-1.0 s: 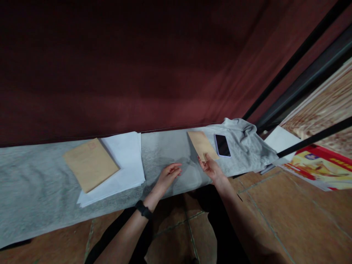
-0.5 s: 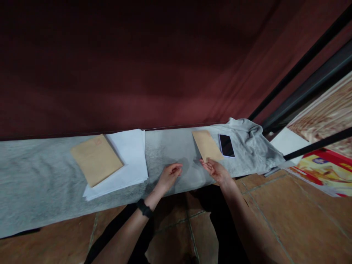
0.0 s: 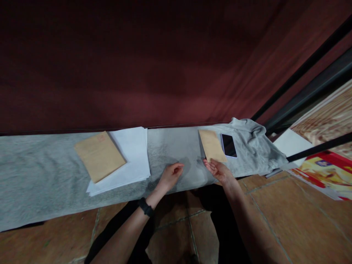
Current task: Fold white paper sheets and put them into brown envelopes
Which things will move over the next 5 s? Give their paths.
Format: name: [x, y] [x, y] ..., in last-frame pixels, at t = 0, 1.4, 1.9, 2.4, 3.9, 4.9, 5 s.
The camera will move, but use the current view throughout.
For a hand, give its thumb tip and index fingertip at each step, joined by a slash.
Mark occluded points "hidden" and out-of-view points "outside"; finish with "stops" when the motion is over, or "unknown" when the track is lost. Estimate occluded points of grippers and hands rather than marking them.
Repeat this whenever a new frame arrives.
white paper sheet: [128, 158] [125, 156] [124, 153] [125, 151] [175, 154] stops
left hand: [182, 170]/[185, 168] [140, 164]/[143, 164] [139, 162]/[132, 166] [139, 159]/[129, 161] [176, 163]/[177, 151] [174, 151]/[173, 143] [175, 148]/[175, 141]
right hand: [210, 161]/[208, 158] [165, 163]/[165, 164] [165, 164]/[164, 165] [162, 164]/[163, 164] [168, 160]/[166, 152] [177, 148]/[176, 142] [176, 147]/[175, 142]

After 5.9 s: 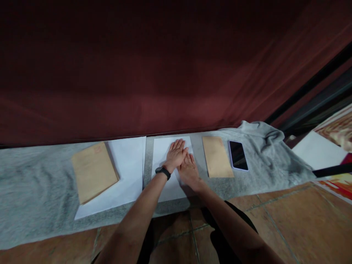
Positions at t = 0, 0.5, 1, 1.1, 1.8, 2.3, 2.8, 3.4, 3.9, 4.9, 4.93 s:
left hand: [185, 149]/[184, 142] [167, 155]/[163, 146] [180, 185]/[180, 173] [180, 185]/[179, 171] [175, 186]/[168, 171] [175, 182]/[174, 168] [170, 178]/[163, 166] [163, 180]/[153, 169] [175, 167]/[173, 157] [173, 149]/[173, 142] [173, 149]/[173, 143]
right hand: [177, 164]/[178, 153] [181, 163]/[187, 152] [178, 176]/[177, 164] [180, 177]/[180, 164] [186, 177]/[190, 162] [178, 182]/[178, 167] [180, 182]/[183, 166] [183, 178]/[187, 164] [176, 175]/[175, 164] [177, 151]/[176, 144] [176, 152]/[175, 144]

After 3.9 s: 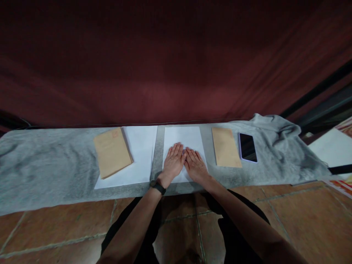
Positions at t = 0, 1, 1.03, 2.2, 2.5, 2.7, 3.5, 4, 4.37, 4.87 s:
left hand: [184, 154]/[182, 145] [182, 137]/[182, 131] [183, 137]/[182, 132] [179, 146]/[177, 137] [181, 162]/[181, 150] [180, 164]/[177, 151] [187, 177]/[188, 163] [186, 184]/[184, 167] [179, 184]/[179, 170] [167, 177]/[175, 173]
right hand: [185, 161]/[184, 152] [186, 140]/[185, 133] [185, 140]/[184, 133] [190, 141]/[194, 133] [182, 162]/[183, 150] [185, 165]/[190, 151] [186, 174]/[185, 160] [193, 173]/[194, 157] [195, 173]/[197, 157] [209, 167]/[198, 159]

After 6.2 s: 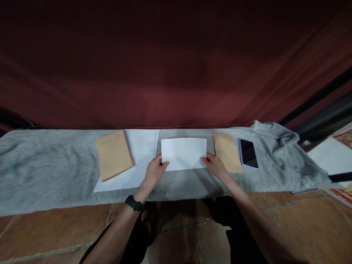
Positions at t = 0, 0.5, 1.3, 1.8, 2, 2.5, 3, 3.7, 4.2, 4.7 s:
left hand: [169, 163]/[168, 161] [165, 164]/[163, 157] [186, 169]/[188, 157] [179, 165]/[176, 154] [177, 164]/[172, 154] [182, 158]/[180, 147] [181, 155]/[180, 145] [175, 159]/[168, 149] [183, 174]/[181, 161] [182, 176]/[171, 161]
right hand: [203, 159]/[202, 162] [202, 161]/[202, 156] [180, 161]/[180, 152] [184, 165]/[187, 153] [189, 163]/[194, 152] [190, 154]/[191, 147] [185, 154]/[187, 146] [193, 159]/[201, 148] [183, 173]/[187, 159] [195, 172]/[200, 158]

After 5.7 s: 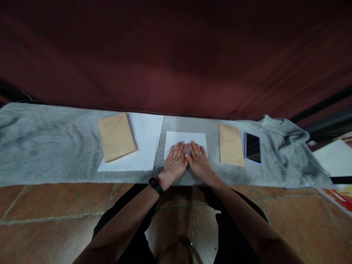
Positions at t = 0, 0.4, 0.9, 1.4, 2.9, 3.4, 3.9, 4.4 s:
left hand: [186, 158]/[187, 146] [188, 157]/[190, 145] [187, 150]/[187, 139] [182, 143]/[179, 133] [184, 157]/[183, 146] [184, 151]/[183, 140] [183, 145]/[183, 136] [182, 144]/[176, 134]
right hand: [187, 156]/[189, 145] [187, 150]/[189, 141] [189, 146]/[190, 137] [194, 144]/[199, 135] [198, 153]/[202, 142] [195, 148]/[198, 139] [188, 146]/[188, 137] [193, 143]/[198, 135]

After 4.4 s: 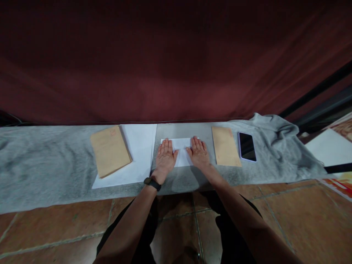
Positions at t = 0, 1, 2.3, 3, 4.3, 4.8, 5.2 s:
white paper sheet: [181, 153] [181, 153] [186, 145] hidden [183, 154] stops
left hand: [176, 151]/[170, 142] [182, 161]/[180, 149] [181, 153]/[183, 145] [191, 163]/[197, 172] [176, 155]/[169, 145] [183, 160]/[183, 148] [180, 157]/[176, 146]
right hand: [188, 149]/[192, 139] [184, 160]/[186, 149] [204, 139]/[196, 142] unknown

